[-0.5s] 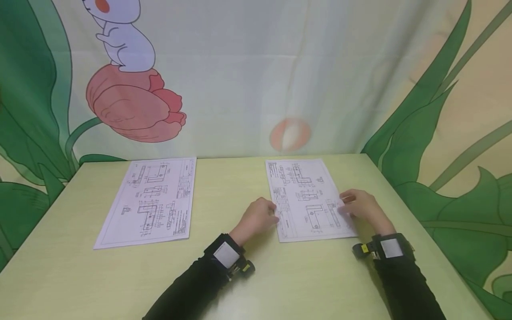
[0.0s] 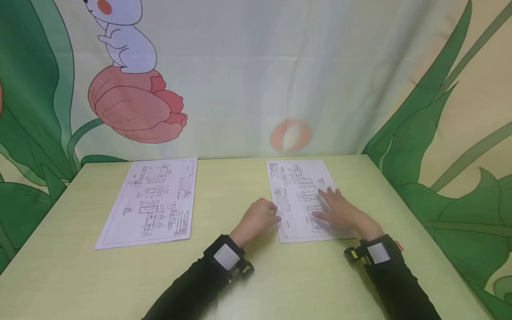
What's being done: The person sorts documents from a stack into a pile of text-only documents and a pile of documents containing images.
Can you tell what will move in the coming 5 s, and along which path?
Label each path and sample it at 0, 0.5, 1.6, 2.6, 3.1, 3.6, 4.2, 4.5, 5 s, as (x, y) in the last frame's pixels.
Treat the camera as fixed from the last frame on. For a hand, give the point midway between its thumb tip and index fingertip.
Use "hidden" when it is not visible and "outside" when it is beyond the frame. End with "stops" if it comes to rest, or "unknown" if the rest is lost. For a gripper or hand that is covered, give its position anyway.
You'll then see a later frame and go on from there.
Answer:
pair of technical drawing sheets: (152, 201) (152, 201) (152, 201) (154, 202) (153, 204) (153, 196) (151, 185) stops
left hand: (275, 211) (214, 184) (132, 220) (124, 214) (117, 210) unknown
right hand: (315, 200) (310, 207) stops

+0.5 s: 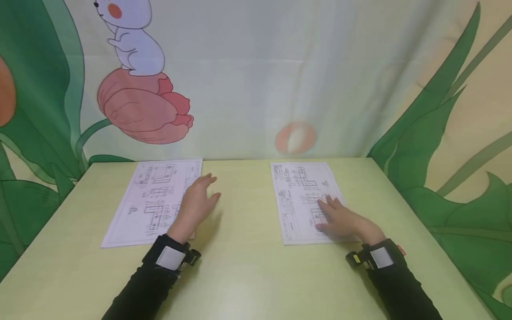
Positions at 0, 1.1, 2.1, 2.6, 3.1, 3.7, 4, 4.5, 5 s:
pair of technical drawing sheets: (157, 201) (157, 201) (160, 202) (159, 204) (158, 195) (157, 185) (157, 184) (157, 182) (190, 177)
left hand: (219, 185) (137, 219) (130, 213) (123, 209) unknown

